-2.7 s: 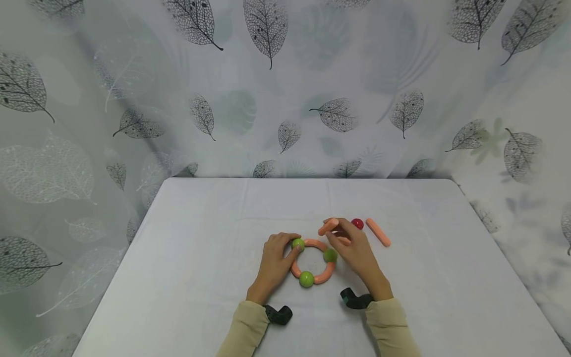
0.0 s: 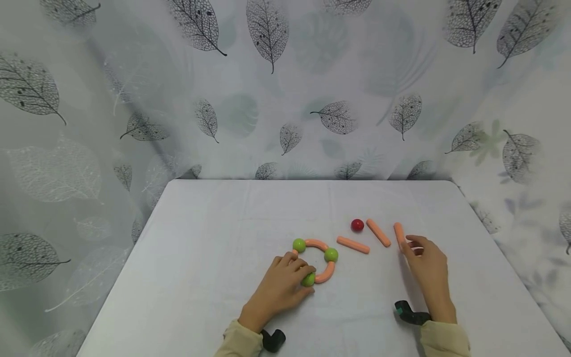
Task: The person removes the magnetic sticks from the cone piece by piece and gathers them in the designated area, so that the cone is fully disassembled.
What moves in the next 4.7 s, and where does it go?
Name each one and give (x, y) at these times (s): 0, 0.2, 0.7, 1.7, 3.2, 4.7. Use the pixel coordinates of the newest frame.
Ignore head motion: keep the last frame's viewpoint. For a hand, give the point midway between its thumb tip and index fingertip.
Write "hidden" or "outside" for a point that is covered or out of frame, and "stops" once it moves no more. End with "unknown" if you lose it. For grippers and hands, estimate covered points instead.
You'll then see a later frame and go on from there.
curved peach magnetic stick: (327, 275) (327, 275) (327, 275) (325, 276) (328, 281) (367, 263)
right hand: (407, 242) (392, 240) (353, 249) (325, 279) (326, 284) (370, 265)

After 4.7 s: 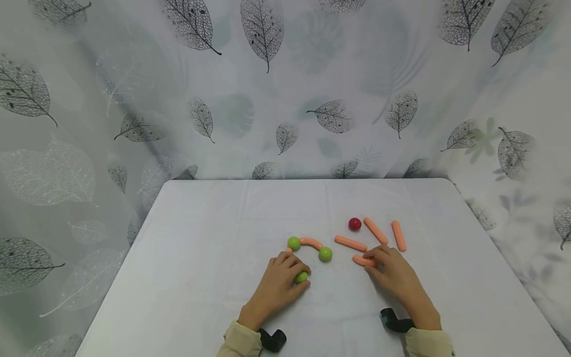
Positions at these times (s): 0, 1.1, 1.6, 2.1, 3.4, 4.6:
curved peach magnetic stick: (289, 253) (291, 258) (291, 263) (297, 280) (295, 275) (293, 275)
green magnetic ball: (302, 277) (305, 280) (310, 285) stops
right hand: (368, 264) (336, 259) (331, 260) (333, 262) (315, 283) (309, 285)

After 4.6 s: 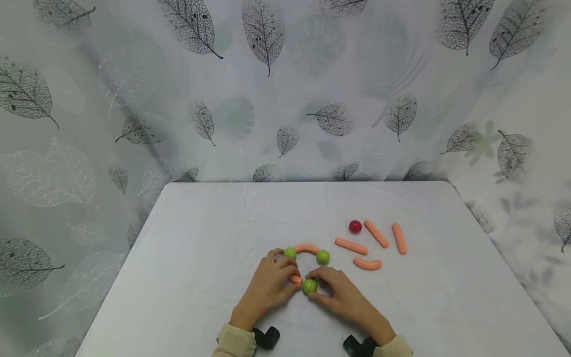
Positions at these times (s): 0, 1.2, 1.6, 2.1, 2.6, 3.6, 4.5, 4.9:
curved peach magnetic stick: (307, 248) (295, 240) (295, 241) (294, 243) (294, 244) (288, 243) (282, 246) (282, 246)
green magnetic ball: (310, 287) (326, 240) (328, 231) stops
green magnetic ball: (290, 254) (280, 249) (281, 250) (282, 255) (284, 258) (281, 261) stops
green magnetic ball: (323, 257) (311, 244) (311, 246) (311, 245) (312, 245) (304, 239) (296, 237) (295, 235)
left hand: (301, 284) (297, 275) (296, 271) (292, 266) (289, 260) (289, 265) stops
right hand: (309, 288) (327, 241) (330, 231) (329, 228) (333, 224) (308, 253) (300, 267) (298, 272)

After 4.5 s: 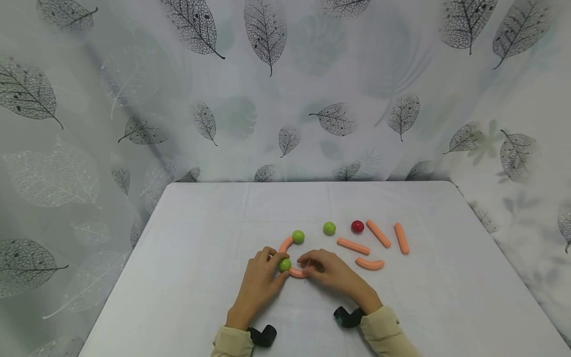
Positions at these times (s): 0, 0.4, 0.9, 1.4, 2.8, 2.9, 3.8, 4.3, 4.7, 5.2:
curved peach magnetic stick: (298, 274) (300, 275) (303, 275) (304, 272) (312, 241) (313, 242) (314, 236) stops
green magnetic ball: (298, 237) (297, 235) (295, 236) (291, 234) (290, 233) (290, 233) (290, 234) (286, 235) (284, 238) (283, 239)
right hand: (302, 267) (301, 272) (301, 277) (302, 272) (320, 246) (320, 247) (320, 241) (307, 250) (300, 266) (294, 271)

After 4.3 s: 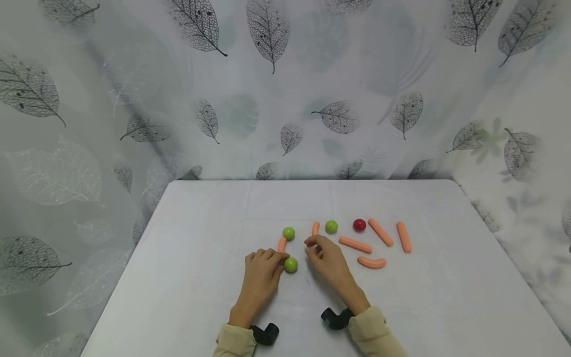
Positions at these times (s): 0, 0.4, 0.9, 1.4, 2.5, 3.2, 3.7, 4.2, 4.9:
curved peach magnetic stick: (282, 246) (282, 249) (282, 251) (284, 255) (285, 256) (282, 257) stops
green magnetic ball: (291, 265) (294, 267) (296, 268) (298, 269) (305, 261) (337, 224) (344, 218) (344, 222) (344, 224)
green magnetic ball: (288, 233) (286, 236) (285, 237) (289, 239) (290, 239) (292, 244) (292, 244) (293, 246) (295, 251)
right hand: (309, 248) (302, 264) (296, 269) (295, 271) (303, 263) (337, 226) (344, 218) (345, 222) (344, 224)

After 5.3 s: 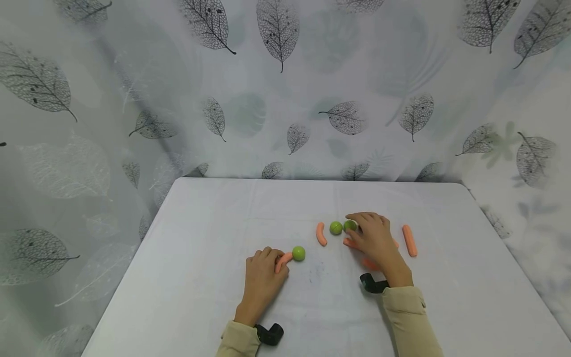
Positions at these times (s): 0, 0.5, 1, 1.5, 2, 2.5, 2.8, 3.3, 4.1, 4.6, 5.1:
curved peach magnetic stick: (283, 260) (284, 261) (294, 262) (299, 267) (301, 267) (300, 268) (300, 267) (299, 267) stops
green magnetic ball: (299, 254) (301, 255) (312, 257) (319, 264) (321, 266) (320, 269) (320, 269) (326, 264) (357, 242) (373, 235) (374, 238)
left hand: (286, 262) (287, 263) (297, 264) (302, 268) (310, 266) (307, 268) (306, 267) (306, 267) (304, 264) stops
right hand: (349, 225) (336, 240) (323, 256) (316, 264) (317, 265) (315, 269) (315, 269) (321, 264) (358, 243) (377, 236) (378, 237)

